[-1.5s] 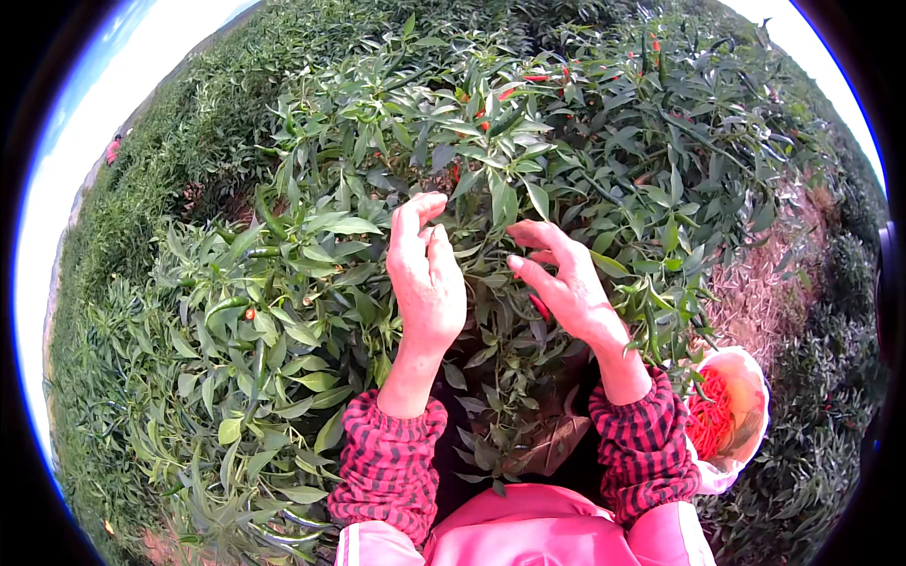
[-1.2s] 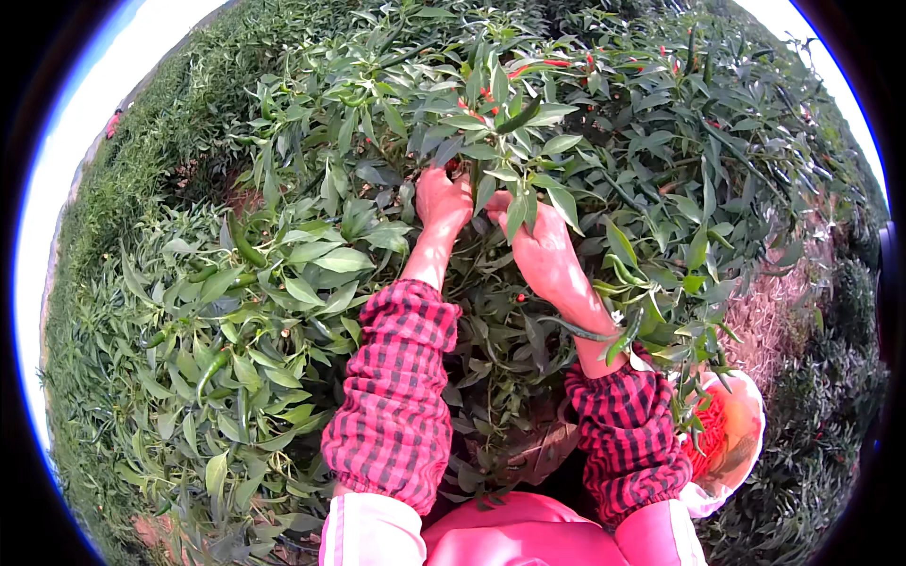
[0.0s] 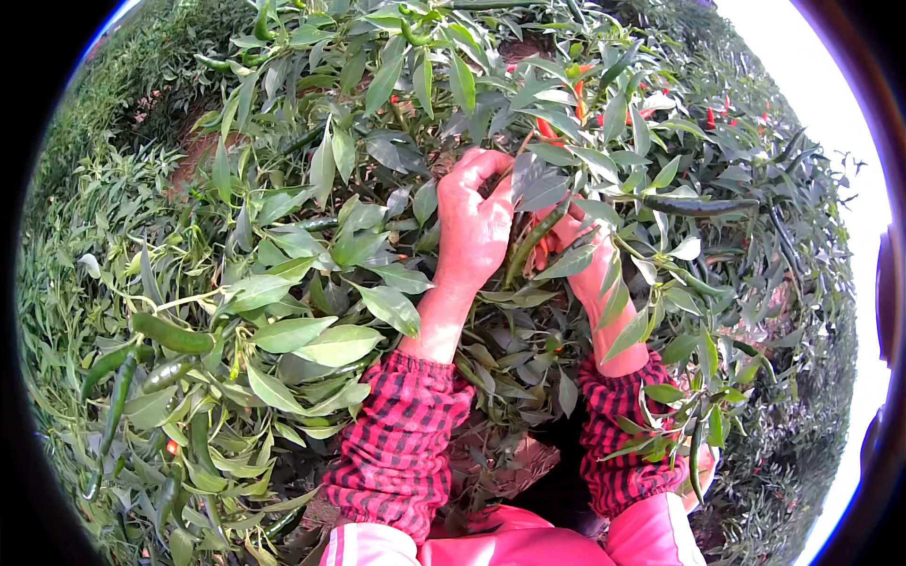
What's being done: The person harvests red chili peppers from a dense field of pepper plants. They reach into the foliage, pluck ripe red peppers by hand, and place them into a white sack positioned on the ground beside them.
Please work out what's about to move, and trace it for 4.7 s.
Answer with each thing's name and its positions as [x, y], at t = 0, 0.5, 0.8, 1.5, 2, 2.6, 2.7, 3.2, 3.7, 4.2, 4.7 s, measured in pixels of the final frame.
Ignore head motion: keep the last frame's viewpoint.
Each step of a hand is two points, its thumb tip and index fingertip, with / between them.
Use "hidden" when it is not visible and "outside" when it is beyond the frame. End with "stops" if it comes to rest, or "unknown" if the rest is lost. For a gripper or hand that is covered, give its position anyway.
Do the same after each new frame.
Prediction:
bunch of red chili peppers: [544, 248] [703, 223] [676, 270] [609, 361] [622, 330] [640, 318] [631, 324] [721, 401] hidden hidden hidden
left hand: [527, 183]/[529, 177] [571, 224]/[586, 221] [545, 218]/[559, 208] [570, 256]/[562, 205] [597, 276]/[589, 221] [611, 270]/[603, 259] [612, 274]/[601, 262] [583, 265]/[568, 229] [591, 251]/[580, 194] [581, 235]/[577, 196] [551, 198]/[559, 195]
right hand: [544, 194]/[538, 201] [699, 214]/[677, 194] [561, 323]/[567, 275] [609, 297]/[605, 289] [624, 279]/[624, 274] [642, 277]/[634, 276] [635, 275]/[629, 278] [724, 380]/[738, 372] [745, 459]/[758, 441] [624, 247]/[636, 218] [615, 213]/[603, 216]

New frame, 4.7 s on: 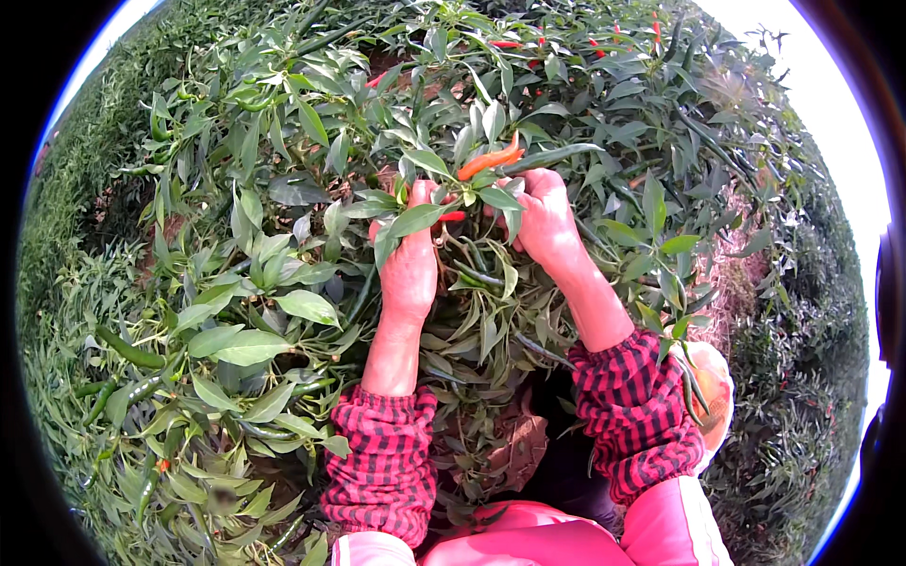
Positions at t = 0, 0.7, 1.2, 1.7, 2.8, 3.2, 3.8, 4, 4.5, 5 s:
orange chili pepper: [488, 161] [488, 161] [488, 161] [492, 222] [389, 102] [387, 138] [414, 129] [409, 163] [433, 168] [437, 121]
curved red chili pepper: [450, 216] [470, 230] [537, 237] hidden hidden hidden hidden hidden hidden hidden
left hand: [420, 189]/[435, 183] [433, 202]/[439, 190] [453, 216]/[448, 184] [458, 231]/[452, 202] [485, 250]/[486, 233] [362, 144]/[367, 128] [344, 139]/[344, 133] [373, 73]/[374, 64] [352, 124]/[349, 124] [357, 138]/[354, 139]
right hand: [491, 178]/[483, 186] [462, 241]/[463, 215] [529, 197]/[511, 212] [488, 222]/[493, 201] [373, 130]/[394, 122] [380, 157]/[387, 146] [402, 142]/[412, 148] [390, 175]/[404, 183] [415, 183]/[419, 204] [420, 127]/[414, 142]

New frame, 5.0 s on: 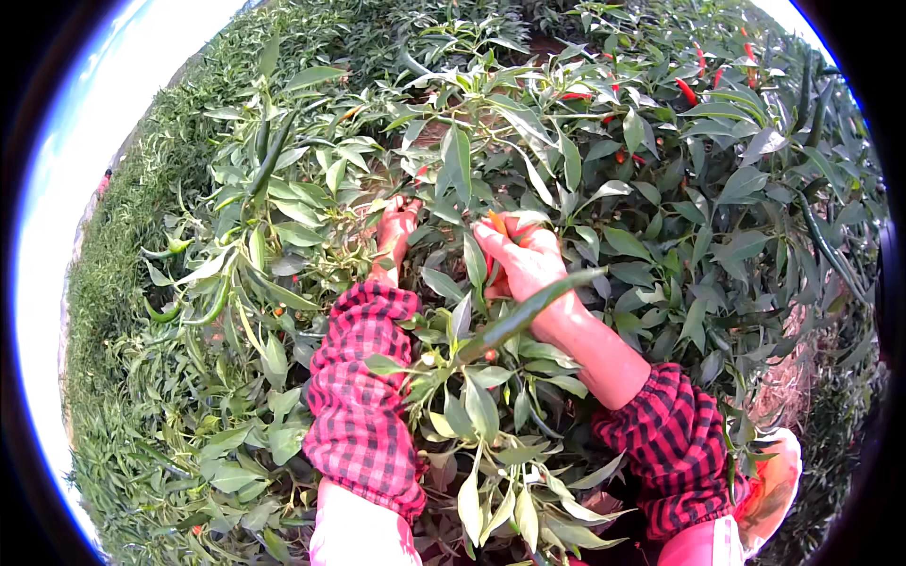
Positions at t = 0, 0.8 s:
right hand: [478, 228]/[473, 243] [419, 204]/[423, 199]

